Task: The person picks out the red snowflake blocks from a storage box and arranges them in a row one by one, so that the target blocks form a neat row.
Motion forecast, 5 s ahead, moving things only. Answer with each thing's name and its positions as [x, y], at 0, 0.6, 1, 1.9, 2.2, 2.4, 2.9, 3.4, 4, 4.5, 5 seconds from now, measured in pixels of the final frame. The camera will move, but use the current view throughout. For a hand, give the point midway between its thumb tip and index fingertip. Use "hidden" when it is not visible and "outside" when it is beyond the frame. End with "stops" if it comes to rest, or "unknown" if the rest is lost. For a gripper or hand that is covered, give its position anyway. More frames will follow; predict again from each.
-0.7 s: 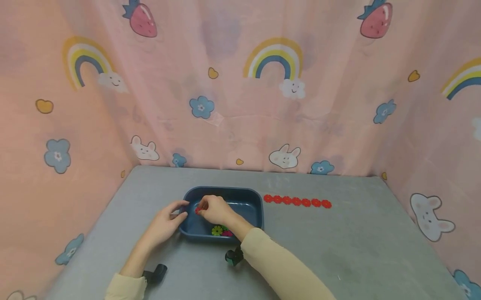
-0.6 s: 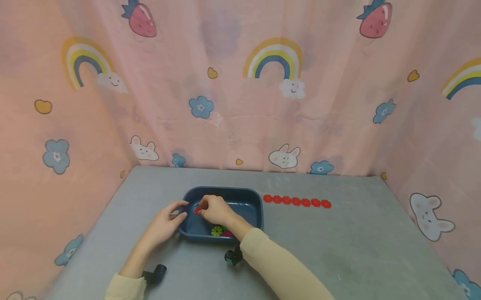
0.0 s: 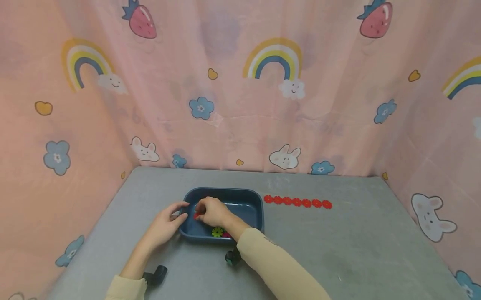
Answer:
red snowflake block: [197, 216] [199, 219] [200, 222] [210, 221] [229, 222] [247, 218] [288, 211] [316, 204] [335, 203] [338, 205] [339, 206]
right hand: [204, 214] [206, 217] [209, 217] [219, 218] [236, 219] [254, 216] [297, 209] [324, 201] [342, 197] [345, 200] [349, 197]

